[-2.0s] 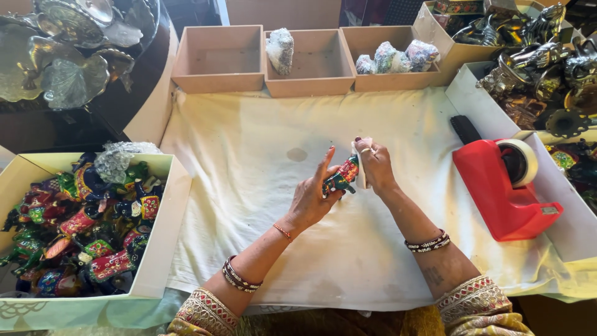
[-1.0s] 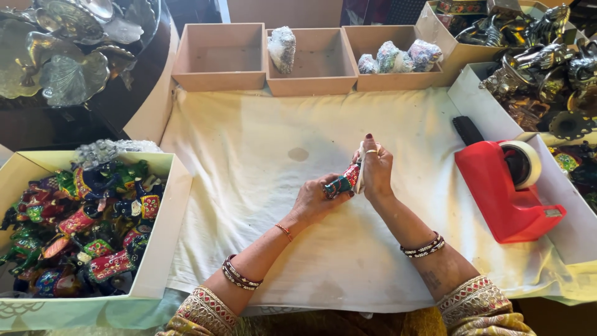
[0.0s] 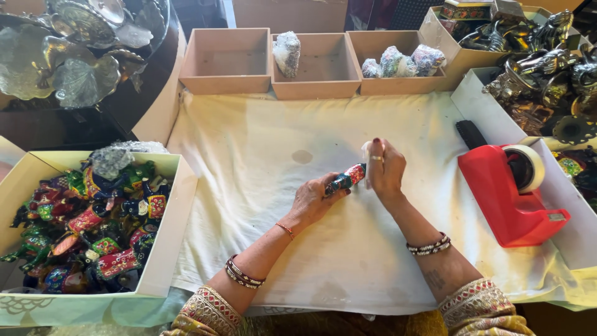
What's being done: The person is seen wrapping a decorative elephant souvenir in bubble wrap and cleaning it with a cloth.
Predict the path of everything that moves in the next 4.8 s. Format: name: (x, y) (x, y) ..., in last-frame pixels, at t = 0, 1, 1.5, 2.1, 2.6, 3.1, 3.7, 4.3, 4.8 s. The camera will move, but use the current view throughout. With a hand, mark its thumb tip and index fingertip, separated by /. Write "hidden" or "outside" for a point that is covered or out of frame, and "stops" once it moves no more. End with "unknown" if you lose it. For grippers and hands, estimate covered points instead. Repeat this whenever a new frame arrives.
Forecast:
dark green painted animal figurine with red saddle: (348, 178) (337, 183) (331, 190) (336, 176) (319, 161) (338, 160) (341, 170) (326, 155) (325, 156)
small white cleaning cloth: (367, 159) (342, 168) (332, 176) (352, 172) (341, 177) (363, 158) (376, 145) (366, 154) (338, 169)
left hand: (348, 192)/(340, 177) (344, 190)/(339, 182) (341, 190)/(334, 180) (342, 186)/(339, 170) (308, 156)/(320, 155) (309, 158)/(326, 155) (335, 174)/(338, 165) (317, 161)/(322, 153) (314, 159)/(323, 157)
right hand: (373, 143)/(362, 153) (347, 158)/(345, 162) (341, 164)/(341, 164) (351, 154)/(349, 157) (334, 161)/(332, 155) (360, 145)/(351, 154) (362, 144)/(366, 147) (359, 151)/(361, 146) (336, 177)/(342, 161)

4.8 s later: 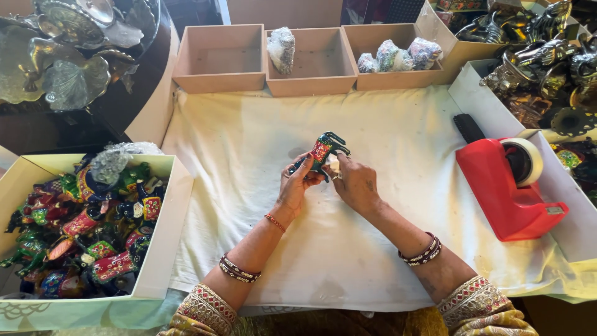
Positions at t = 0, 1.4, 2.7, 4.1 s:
dark green painted animal figurine with red saddle: (321, 153) (342, 158) (329, 177) (330, 171)
small white cleaning cloth: (334, 166) (359, 160) (341, 164) (348, 155)
left hand: (309, 156)/(318, 154) (301, 156)/(334, 163) (339, 173)/(329, 170) (335, 175)/(327, 163)
right hand: (332, 174)/(337, 158) (358, 137)/(342, 147) (340, 152)/(340, 157) (350, 151)/(351, 145)

